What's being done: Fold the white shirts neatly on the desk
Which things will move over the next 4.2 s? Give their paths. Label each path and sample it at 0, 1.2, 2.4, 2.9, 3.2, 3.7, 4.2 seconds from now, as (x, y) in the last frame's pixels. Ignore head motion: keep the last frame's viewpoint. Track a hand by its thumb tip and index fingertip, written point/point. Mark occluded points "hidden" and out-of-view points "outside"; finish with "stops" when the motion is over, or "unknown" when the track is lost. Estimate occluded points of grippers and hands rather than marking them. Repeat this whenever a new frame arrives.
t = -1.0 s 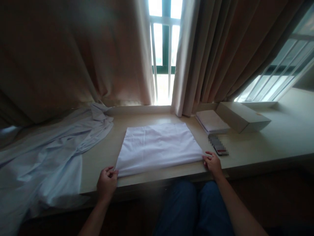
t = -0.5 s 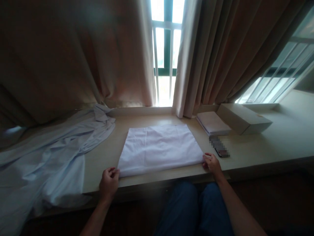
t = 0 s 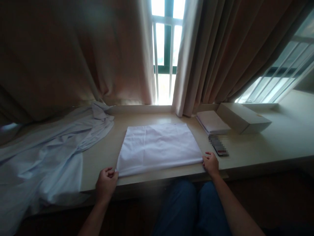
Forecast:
left hand: (118, 171)/(113, 169) (115, 172)/(114, 170) (157, 161)/(153, 152) (158, 161)/(153, 152) (150, 156)/(145, 148) (136, 157)/(129, 149) (136, 157)/(129, 149)
right hand: (203, 156)/(206, 153) (205, 156)/(207, 156) (178, 157)/(181, 147) (183, 155)/(189, 146) unknown

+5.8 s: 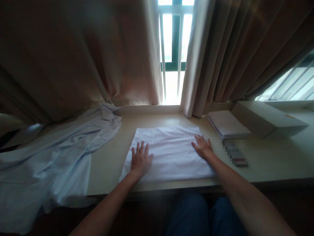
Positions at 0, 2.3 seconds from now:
left hand: (153, 155)/(150, 145) (136, 137)/(136, 137)

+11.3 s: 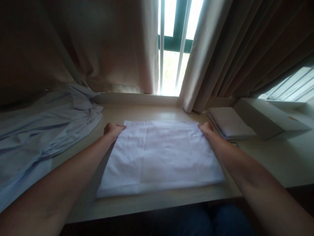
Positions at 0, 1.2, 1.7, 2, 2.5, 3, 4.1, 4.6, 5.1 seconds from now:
partly folded white shirt: (161, 156) (163, 156) (164, 157) (166, 160) (166, 159) (165, 162) (165, 159) (163, 162) (163, 162)
left hand: (126, 126)/(119, 127) (160, 174)/(160, 154) (133, 174)/(127, 158) (121, 167)/(119, 156) (106, 192)/(101, 188) (164, 183)/(165, 167) (164, 186)/(162, 168) stops
right hand: (198, 122)/(202, 125) (160, 167)/(161, 151) (202, 165)/(204, 153) (203, 165)/(204, 153) (202, 165)/(203, 153) (168, 178)/(170, 161) (202, 170)/(207, 158) (202, 171)/(208, 159) unknown

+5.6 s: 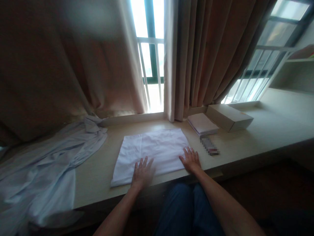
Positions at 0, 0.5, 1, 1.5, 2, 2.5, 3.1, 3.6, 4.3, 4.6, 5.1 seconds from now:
left hand: (154, 168)/(153, 159) (155, 169)/(152, 161) (151, 148)/(149, 143) (132, 149)/(129, 144) (131, 150)/(128, 144) (132, 150)/(128, 144) (114, 172)/(116, 166) (116, 185)/(115, 174) unknown
right hand: (180, 156)/(185, 148) (176, 157)/(180, 149) (162, 146)/(162, 141) (164, 141)/(167, 135) (151, 140)/(152, 136) (176, 135)/(179, 131) (191, 172)/(192, 158) (189, 174)/(190, 160) (190, 176)/(190, 161) (193, 177)/(190, 160) (195, 174)/(190, 159)

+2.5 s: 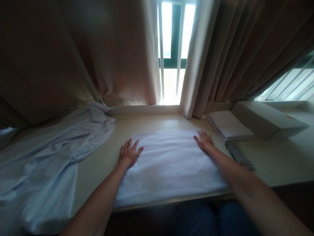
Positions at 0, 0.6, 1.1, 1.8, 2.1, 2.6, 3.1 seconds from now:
partly folded white shirt: (169, 165) (170, 166) (171, 169) (171, 166) (171, 167) (169, 168) (169, 173)
left hand: (141, 148)/(137, 141) (120, 177)/(122, 168) (121, 198)/(121, 182) unknown
right hand: (195, 136)/(199, 131) (219, 194)/(219, 172) (215, 195)/(216, 175) (217, 198)/(216, 176) (221, 201)/(217, 176) (225, 198)/(218, 174) (234, 204)/(216, 182)

